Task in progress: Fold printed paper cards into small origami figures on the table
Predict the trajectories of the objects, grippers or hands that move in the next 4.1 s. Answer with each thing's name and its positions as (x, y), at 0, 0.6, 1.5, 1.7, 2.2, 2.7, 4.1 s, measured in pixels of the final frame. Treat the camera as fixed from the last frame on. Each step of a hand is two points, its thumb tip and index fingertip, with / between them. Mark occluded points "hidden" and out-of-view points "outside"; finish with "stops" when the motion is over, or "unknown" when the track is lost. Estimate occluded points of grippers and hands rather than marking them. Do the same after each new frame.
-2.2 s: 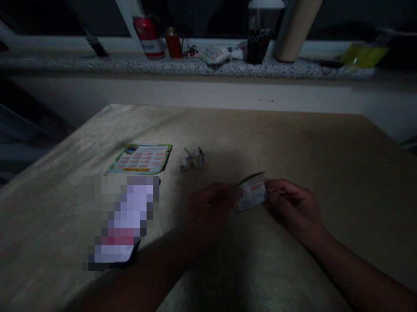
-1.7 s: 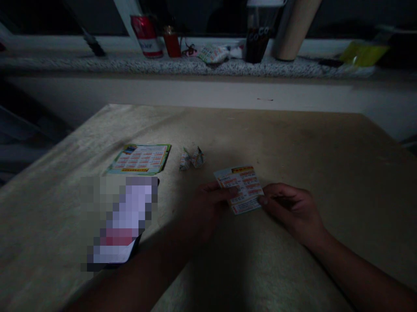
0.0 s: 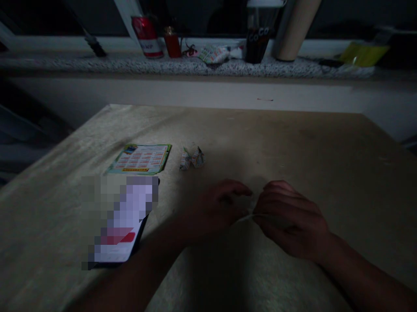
printed paper card with yellow banner: (250, 216) (254, 207) (249, 210) (249, 212) (250, 211) (247, 207) (254, 186)
left hand: (248, 212)/(249, 195) (254, 215)/(247, 212) (243, 205)/(241, 203) (243, 203)/(241, 202) (241, 198)/(236, 197) (232, 196)/(228, 198) (236, 196)/(244, 185)
right hand: (259, 220)/(253, 220) (257, 209)/(259, 192) (250, 203)/(246, 199) (249, 200)/(246, 201) (251, 199)/(252, 201) (258, 194)/(255, 193) (272, 201)/(268, 195)

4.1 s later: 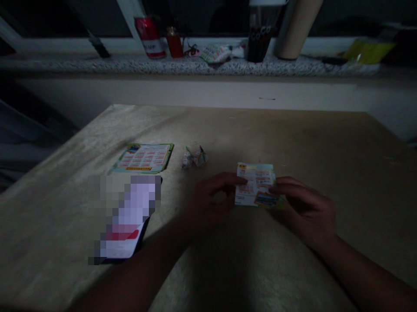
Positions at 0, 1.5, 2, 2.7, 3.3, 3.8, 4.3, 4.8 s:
printed paper card with yellow banner: (256, 185) (262, 188) (263, 213) (259, 209) (259, 212) (258, 212) (258, 215) (262, 216)
left hand: (238, 195)/(245, 183) (246, 193)/(252, 198) (257, 215)/(264, 197) (257, 207)/(254, 208) (256, 205)/(253, 209) (255, 205)/(252, 207) (259, 212)/(259, 212) (263, 217)/(263, 215)
right hand: (274, 199)/(269, 193) (275, 192)/(272, 203) (267, 199)/(267, 209) (268, 204)/(267, 205) (268, 205)/(266, 206) (269, 206)/(266, 208) (267, 211)/(264, 210) (267, 214)/(265, 215)

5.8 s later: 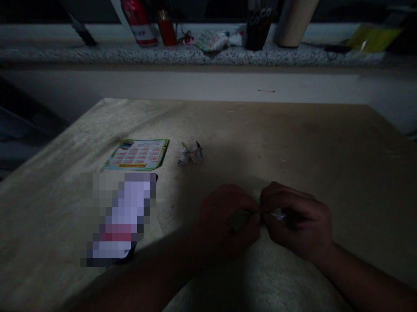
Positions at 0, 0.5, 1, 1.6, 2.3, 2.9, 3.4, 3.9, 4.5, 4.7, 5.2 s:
printed paper card with yellow banner: (266, 215) (259, 210) (258, 207) (257, 212) (257, 211) (252, 219) (250, 225) (243, 228) (243, 232) stops
left hand: (259, 216)/(260, 218) (248, 207)/(251, 208) (244, 205)/(247, 203) (243, 207)/(246, 204) (245, 208)/(246, 207) (256, 212)/(258, 210) (258, 208)/(256, 210) (252, 201)/(246, 208) (255, 206)/(248, 211) (255, 206)/(250, 212) (256, 202)/(247, 208)
right hand: (263, 213)/(265, 218) (266, 210)/(269, 211) (265, 206)/(270, 211) (268, 207)/(268, 205) (269, 207)/(265, 209) (266, 210)/(261, 211) (261, 210)/(259, 213) (254, 206)/(260, 217) (252, 217)/(266, 223) (252, 220)/(266, 224) (252, 211)/(263, 225)

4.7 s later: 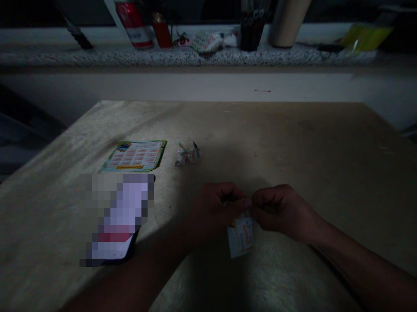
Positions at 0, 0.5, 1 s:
right hand: (249, 218)/(263, 222) (249, 209)/(260, 223) (248, 214)/(263, 226)

